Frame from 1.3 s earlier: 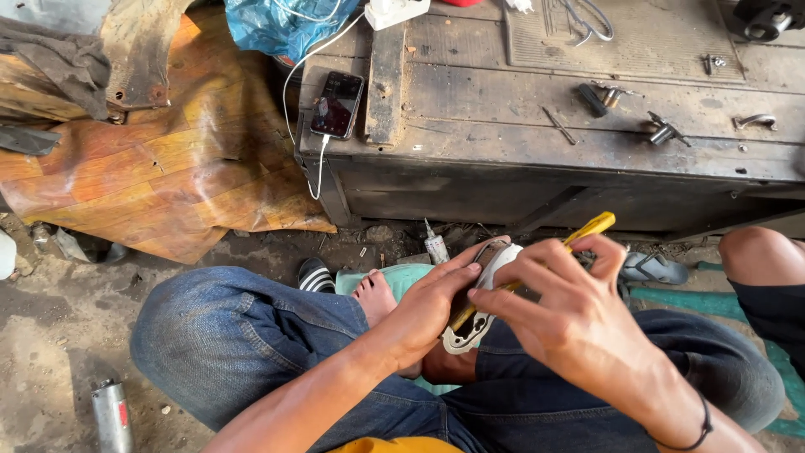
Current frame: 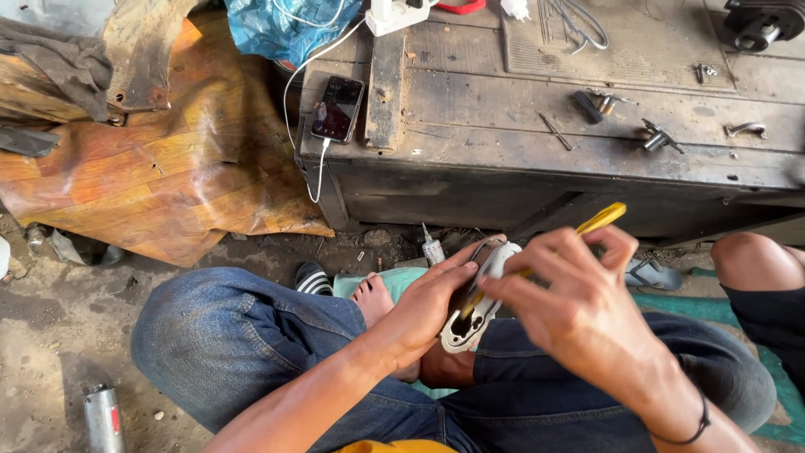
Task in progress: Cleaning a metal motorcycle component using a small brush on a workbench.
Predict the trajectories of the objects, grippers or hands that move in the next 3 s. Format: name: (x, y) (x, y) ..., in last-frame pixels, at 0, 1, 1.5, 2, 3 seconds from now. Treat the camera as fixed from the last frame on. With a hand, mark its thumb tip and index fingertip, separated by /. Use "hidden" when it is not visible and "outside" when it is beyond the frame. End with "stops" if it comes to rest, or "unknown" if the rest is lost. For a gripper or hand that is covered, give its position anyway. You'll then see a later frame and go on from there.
yellow-handled small brush: (543, 259) (554, 246) (542, 257) (532, 268) (550, 252)
right hand: (502, 282)/(484, 287) (518, 263)/(496, 272) (503, 283)/(484, 288) (502, 292)/(475, 296) (508, 275)/(487, 283)

